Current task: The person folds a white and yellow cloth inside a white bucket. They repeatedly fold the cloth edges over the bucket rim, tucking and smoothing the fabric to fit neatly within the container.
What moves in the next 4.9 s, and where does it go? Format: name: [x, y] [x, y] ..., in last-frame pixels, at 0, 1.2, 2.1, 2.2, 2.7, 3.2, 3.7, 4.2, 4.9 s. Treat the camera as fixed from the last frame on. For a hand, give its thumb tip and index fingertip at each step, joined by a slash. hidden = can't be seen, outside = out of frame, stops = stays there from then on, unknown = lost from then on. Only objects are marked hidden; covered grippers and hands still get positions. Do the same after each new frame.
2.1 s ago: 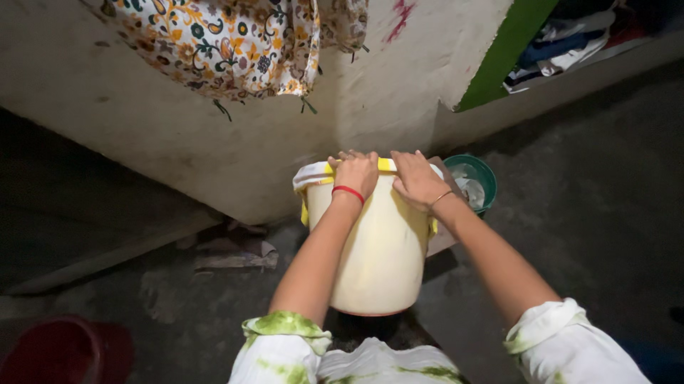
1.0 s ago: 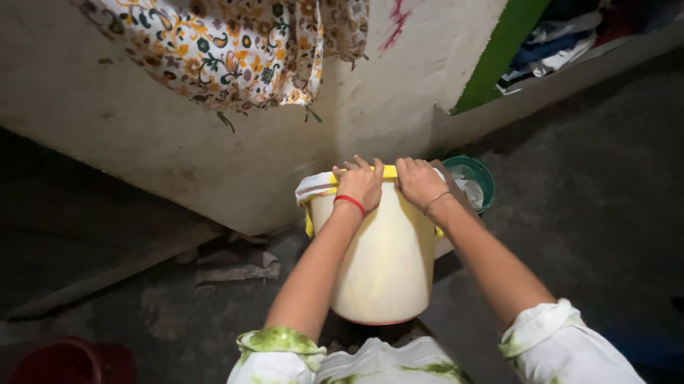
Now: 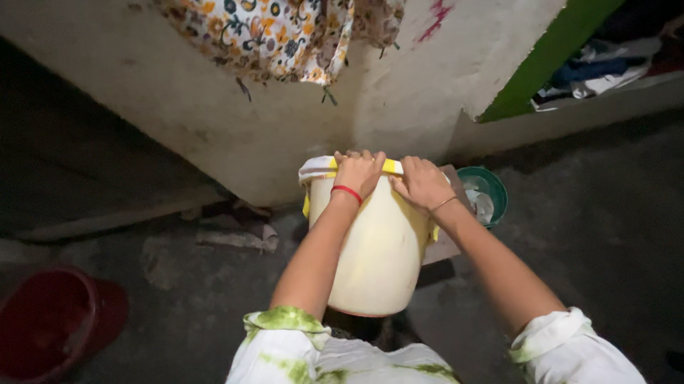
cream-white plastic bucket: [371, 236] [400, 234] [420, 234] [422, 234] [417, 234] stops
white and yellow cloth: [374, 166] [403, 164] [424, 164] [426, 164] [418, 165] [415, 166] [422, 166] [422, 166] [415, 167]
left hand: [372, 165]/[371, 159] [382, 164]/[382, 161] [409, 166]/[413, 157] [409, 166]/[411, 160] [399, 166]/[399, 162] [396, 169]/[396, 165] [408, 170]/[414, 155] [408, 177]/[412, 156] [424, 170]/[425, 161]
right hand: [393, 180]/[406, 170] [418, 174]/[430, 162] [428, 179]/[434, 147] [429, 177]/[434, 150] [422, 182]/[421, 151] [424, 181]/[418, 154] [434, 179]/[423, 153] [436, 175]/[427, 155] [438, 179]/[437, 162]

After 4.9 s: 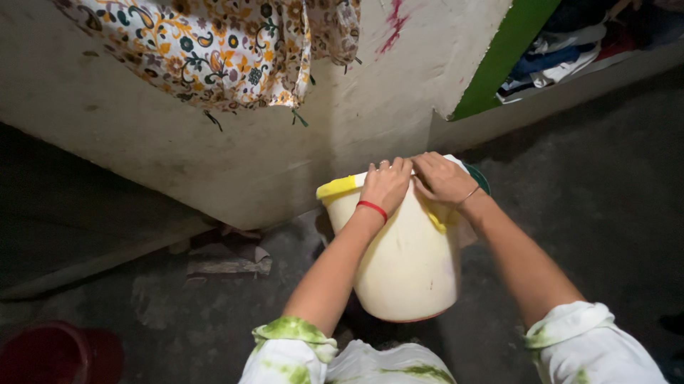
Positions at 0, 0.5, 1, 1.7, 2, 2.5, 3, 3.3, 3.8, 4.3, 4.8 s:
cream-white plastic bucket: [402, 241] [395, 242] [393, 244] [392, 245] [390, 244] [389, 245] [389, 245] [390, 246] [392, 244] [393, 245] [388, 249]
left hand: [403, 174]/[403, 165] [388, 174]/[388, 164] [382, 175]/[382, 167] [381, 176]/[379, 172] [384, 182]/[377, 173] [385, 186]/[379, 169] [386, 179]/[382, 172] [391, 182]/[383, 172] [397, 186]/[386, 176] [388, 174]/[384, 173] [391, 176]/[390, 168]
right hand: [418, 181]/[415, 165] [410, 179]/[403, 161] [404, 183]/[397, 162] [403, 183]/[395, 165] [401, 184]/[392, 166] [402, 182]/[398, 165] [403, 187]/[396, 164] [406, 186]/[397, 166] [413, 183]/[403, 162] [420, 180]/[416, 158] [407, 185]/[403, 163]

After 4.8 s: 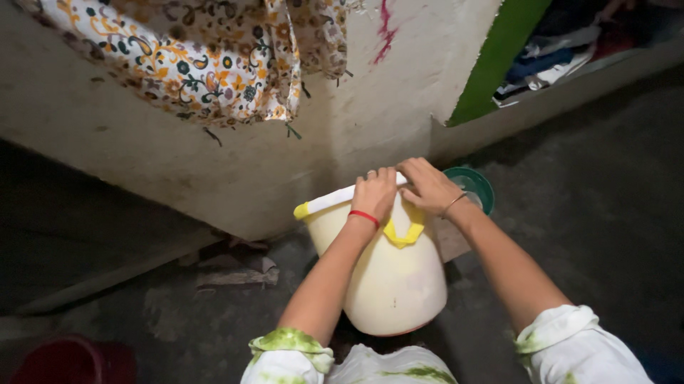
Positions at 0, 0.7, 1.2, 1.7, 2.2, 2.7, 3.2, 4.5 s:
cream-white plastic bucket: [388, 255] [385, 256] [390, 242] [383, 238] [377, 238] [373, 243] [374, 242] [372, 250]
white and yellow cloth: [381, 185] [386, 184] [393, 174] [385, 169] [378, 167] [376, 176] [377, 175] [379, 183]
left hand: [389, 183]/[388, 176] [388, 190]/[386, 180] [384, 180]/[391, 169] [369, 183]/[382, 157] [374, 170]/[367, 155] [372, 181]/[370, 166] [385, 182]/[376, 167] [384, 184]/[381, 178]
right hand: [404, 192]/[400, 170] [406, 197]/[399, 170] [426, 196]/[418, 161] [416, 184]/[417, 162] [402, 179]/[394, 172] [400, 190]/[399, 161] [401, 183]/[407, 176] [402, 193]/[401, 180]

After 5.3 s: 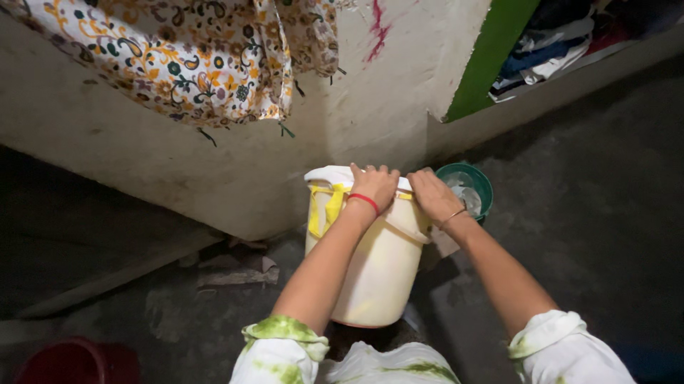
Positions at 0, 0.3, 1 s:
right hand: [414, 193]/[409, 181] [402, 202]/[400, 178] [412, 204]/[411, 186]

